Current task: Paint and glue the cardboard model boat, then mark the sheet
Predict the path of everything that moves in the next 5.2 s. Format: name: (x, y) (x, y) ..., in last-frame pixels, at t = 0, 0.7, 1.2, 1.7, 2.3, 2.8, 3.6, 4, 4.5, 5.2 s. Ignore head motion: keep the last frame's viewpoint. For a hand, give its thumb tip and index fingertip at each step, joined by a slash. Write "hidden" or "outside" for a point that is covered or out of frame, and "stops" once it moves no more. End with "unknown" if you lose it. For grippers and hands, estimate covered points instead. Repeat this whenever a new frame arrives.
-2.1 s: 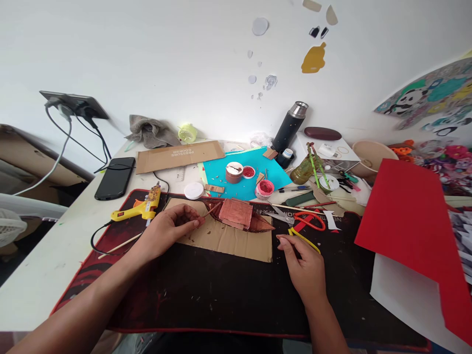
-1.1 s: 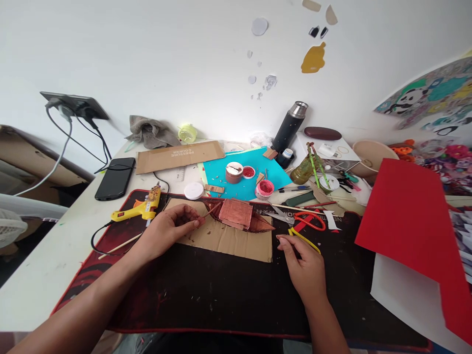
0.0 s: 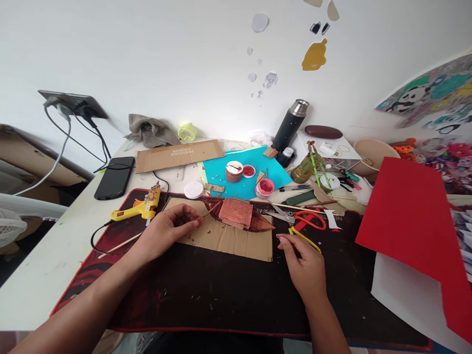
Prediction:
right hand: (282, 236)/(275, 238) (282, 237)/(275, 238) (282, 237)/(275, 238) (282, 237)/(275, 238) (282, 237)/(275, 238) (282, 237)/(275, 238) (282, 237)/(274, 239) (281, 237)/(274, 238) (282, 237)/(274, 238) (295, 239)/(286, 241)

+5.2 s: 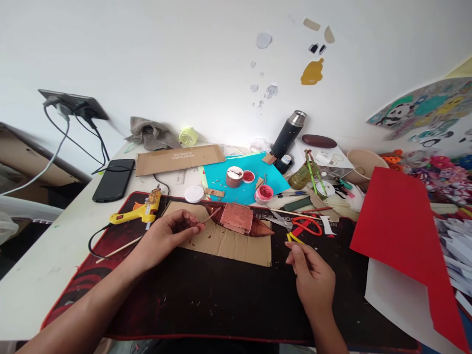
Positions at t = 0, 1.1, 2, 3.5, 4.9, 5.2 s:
thin red-brown painted stick (model oar): (205, 220) (26, 198) (122, 227) (101, 232) (145, 201) (149, 197)
yellow hot glue gun: (143, 210) (138, 209) (170, 237) (166, 217) (205, 231) (205, 231)
left hand: (204, 227)/(196, 227) (16, 219)/(25, 214) (122, 248)/(128, 237) (108, 251)/(116, 255) (136, 215)/(132, 213) (134, 210)/(134, 209)
right hand: (294, 244)/(284, 246) (127, 221)/(135, 218) (161, 258)/(153, 230) (143, 258)/(166, 247) (198, 238)/(183, 238) (196, 241)/(186, 261)

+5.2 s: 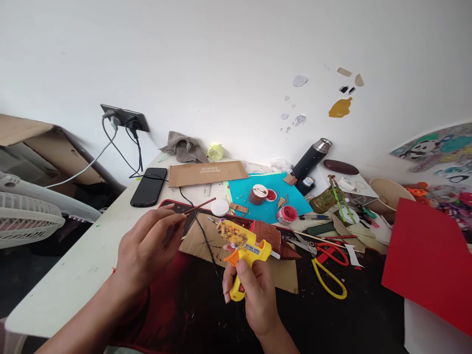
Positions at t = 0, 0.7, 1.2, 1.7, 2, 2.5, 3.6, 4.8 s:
thin red-brown painted stick (model oar): (194, 208) (201, 216) (203, 218) stops
left hand: (180, 219)/(183, 218) (188, 229)/(195, 228) (189, 230)/(197, 230) stops
right hand: (238, 257)/(223, 276) (231, 256)/(226, 281) (230, 255)/(227, 275) (230, 255)/(230, 281) (229, 255)/(230, 281) (230, 255)/(232, 282) stops

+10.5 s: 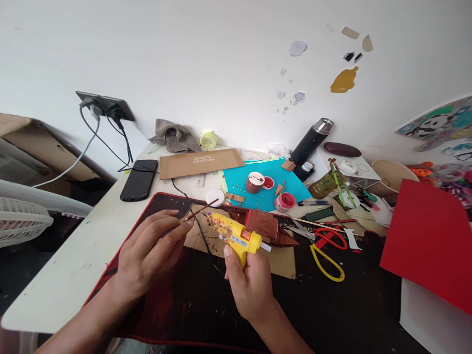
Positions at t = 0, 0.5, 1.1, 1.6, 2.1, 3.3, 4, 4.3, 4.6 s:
thin red-brown painted stick (model oar): (197, 212) (197, 214) (134, 187) (175, 199) (187, 206) (230, 230) (232, 223) stops
yellow hot glue gun: (237, 237) (237, 237) (204, 235) (160, 229) (160, 240) (173, 229) stops
left hand: (181, 227)/(190, 227) (182, 231)/(193, 228) (126, 198)/(112, 193) (159, 212)/(156, 205) (176, 220)/(171, 214) (229, 235)/(216, 233) (231, 228)/(217, 228) stops
right hand: (225, 246)/(231, 274) (225, 246)/(229, 276) (198, 237)/(194, 253) (141, 222)/(150, 251) (164, 237)/(169, 229) (305, 246)/(296, 245) (299, 245)/(294, 247) stops

